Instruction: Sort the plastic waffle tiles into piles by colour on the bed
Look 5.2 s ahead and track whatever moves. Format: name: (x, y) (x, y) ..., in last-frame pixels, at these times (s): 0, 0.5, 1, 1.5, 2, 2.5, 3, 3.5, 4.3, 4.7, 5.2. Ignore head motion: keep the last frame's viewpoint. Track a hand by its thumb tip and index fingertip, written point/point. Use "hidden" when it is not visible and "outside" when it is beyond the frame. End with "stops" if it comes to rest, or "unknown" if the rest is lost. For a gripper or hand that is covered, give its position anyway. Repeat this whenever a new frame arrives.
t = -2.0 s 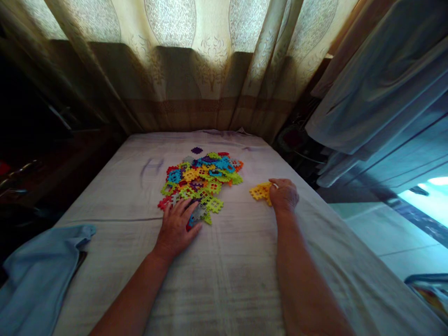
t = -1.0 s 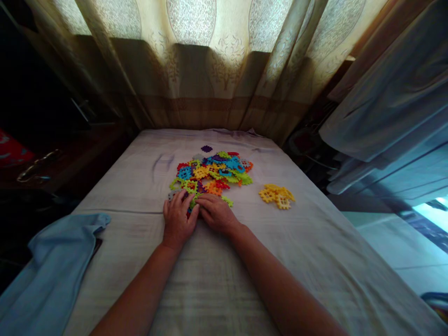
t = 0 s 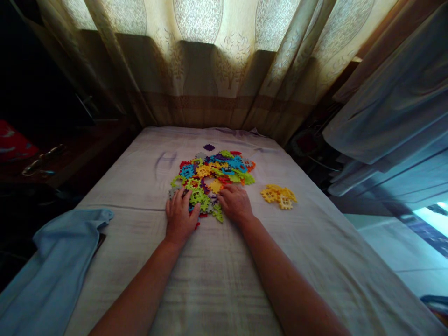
yellow open-frame waffle tile: (214, 186) (214, 186) (214, 185) (220, 190) (220, 190) (222, 191) (255, 186) (273, 189) (273, 189) (273, 189) hidden
solid yellow square waffle tile: hidden hidden hidden hidden hidden hidden (223, 190) (223, 190) (223, 190) (224, 191) (279, 187)
left hand: (196, 204)/(192, 192) (196, 204)/(192, 192) (196, 204)/(192, 192) (196, 204)/(192, 192) (197, 204)/(192, 191) (197, 204)/(193, 191) (197, 204)/(193, 191) (197, 204)/(193, 191) (198, 204)/(193, 191) (203, 208)/(199, 192) (223, 233)/(229, 221)
right hand: (218, 197)/(218, 195) (223, 193)/(220, 191) (218, 190)/(221, 189) (229, 196)/(229, 190) (229, 195)/(227, 184) (224, 196)/(228, 194) (260, 185)/(258, 184) (279, 185)/(277, 183) (226, 198)/(224, 191) (226, 197)/(226, 188) (282, 194)/(287, 190)

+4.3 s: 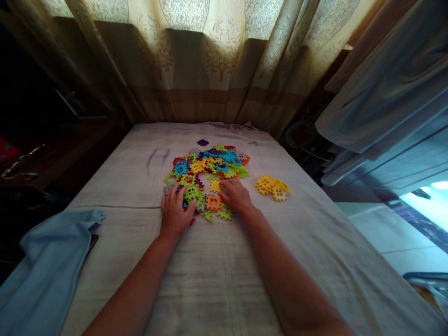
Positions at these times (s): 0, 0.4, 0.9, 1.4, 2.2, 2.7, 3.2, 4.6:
solid yellow square waffle tile: (216, 186) (218, 186) (273, 179) (274, 180) stops
yellow square waffle tile: hidden hidden (210, 162) (210, 162) (209, 161) (239, 172) (253, 165) hidden
left hand: (192, 200)/(187, 187) (198, 203)/(193, 188) (218, 227)/(224, 214) (212, 215)/(212, 202) (156, 186)/(163, 185) (159, 186)/(165, 185) (161, 187)/(165, 185) (163, 186)/(167, 186)
right hand: (220, 192)/(219, 185) (221, 192)/(221, 183) (276, 185)/(281, 181) (251, 180)/(253, 175) (213, 162)/(220, 161) (239, 179)/(241, 172) (256, 169)/(256, 171) (205, 170)/(207, 168)

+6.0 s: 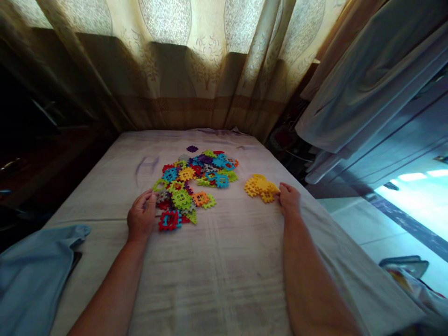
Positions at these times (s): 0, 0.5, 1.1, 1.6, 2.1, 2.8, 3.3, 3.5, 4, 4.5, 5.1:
yellow square waffle tile: (186, 174) (186, 174) (186, 175) (245, 173) (259, 181) hidden hidden hidden hidden hidden hidden
yellow open-frame waffle tile: (176, 186) (176, 186) (176, 186) (176, 186) (176, 186) (176, 186) (177, 187) (192, 188) (260, 179) hidden hidden
left hand: (153, 196)/(156, 194) (153, 196)/(157, 195) (153, 197)/(157, 196) (172, 203)/(171, 193) (169, 202)/(172, 201) (163, 199)/(167, 206) (156, 196)/(164, 202) stops
right hand: (279, 187)/(277, 183) (226, 179)/(223, 176) (188, 186)/(181, 182) (243, 174)/(244, 169) (261, 186)/(260, 182) (192, 192)/(189, 190) (177, 192)/(182, 186) (190, 188)/(193, 182) (262, 179)/(267, 179) (240, 178)/(239, 176) (192, 181)/(193, 174)

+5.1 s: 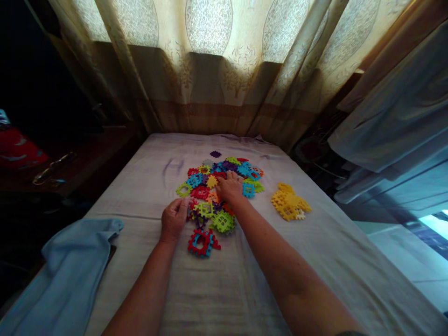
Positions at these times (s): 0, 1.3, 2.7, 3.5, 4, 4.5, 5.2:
solid yellow waffle tile: (212, 181) (212, 181) (212, 181) (223, 186) (288, 195) hidden hidden
pile of yellow waffle tiles: (290, 203) (290, 203) (290, 203) (290, 203) (291, 202) (288, 188) (274, 163)
right hand: (217, 186)/(217, 180) (218, 190)/(220, 188) (231, 193)/(230, 190) (222, 189)/(227, 180) (283, 205)/(294, 196) (272, 193)/(283, 181) (263, 162)/(272, 157)

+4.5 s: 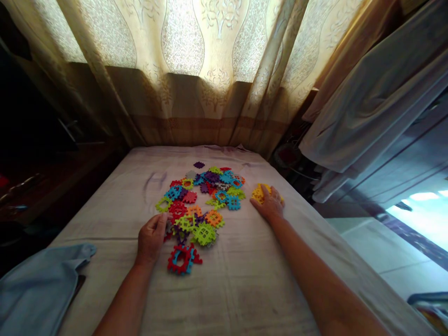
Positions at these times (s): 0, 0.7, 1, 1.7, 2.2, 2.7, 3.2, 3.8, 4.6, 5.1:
pile of yellow waffle tiles: (266, 195) (255, 171) (254, 169) (257, 172) stops
heap of mixed-colour waffle tiles: (199, 205) (199, 205) (199, 205) (191, 217) (187, 219) (187, 223) (177, 226) stops
lime green triangular waffle tile: hidden hidden hidden hidden hidden hidden hidden (229, 302) (229, 302) (220, 269)
left hand: (165, 216)/(170, 220) (166, 215)/(170, 223) (166, 215)/(170, 223) (161, 215)/(162, 211) (157, 216)/(155, 210) (155, 214)/(153, 206) (170, 233)/(166, 217) (179, 248)/(173, 230) (195, 257)/(194, 241) (176, 258)/(177, 238)
right hand: (253, 200)/(263, 188) (245, 171)/(253, 165) (245, 167)/(248, 163) (192, 178)/(188, 179) (182, 170)/(182, 176) (223, 184)/(223, 186) (199, 214)/(200, 204) (232, 231)/(229, 223) (232, 234)/(227, 233) (216, 255)/(215, 240)

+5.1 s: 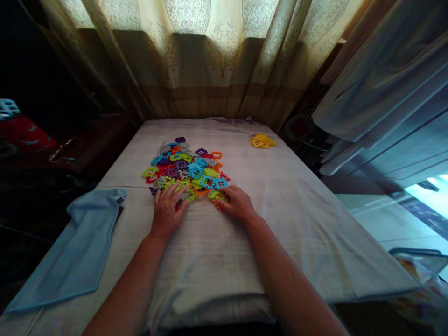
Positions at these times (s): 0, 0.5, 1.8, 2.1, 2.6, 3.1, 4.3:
lime green triangular waffle tile: (216, 196) (243, 183) (249, 185) stops
lime green triangular waffle tile: hidden hidden (199, 194) (201, 197) (255, 177) (251, 181) (251, 181)
lime green waffle tile: hidden hidden hidden hidden hidden (221, 196) (250, 180)
left hand: (185, 200)/(186, 187) (186, 201)/(186, 196) (189, 199)/(191, 194) (194, 201)/(195, 193) (225, 226)/(228, 207) (205, 213)/(207, 204) (201, 211)/(205, 202)
right hand: (218, 201)/(217, 192) (243, 186)/(245, 181) (222, 192)/(219, 186) (209, 198)/(207, 197) (260, 181)/(260, 178) (231, 191)/(228, 192) (251, 188)/(255, 187)

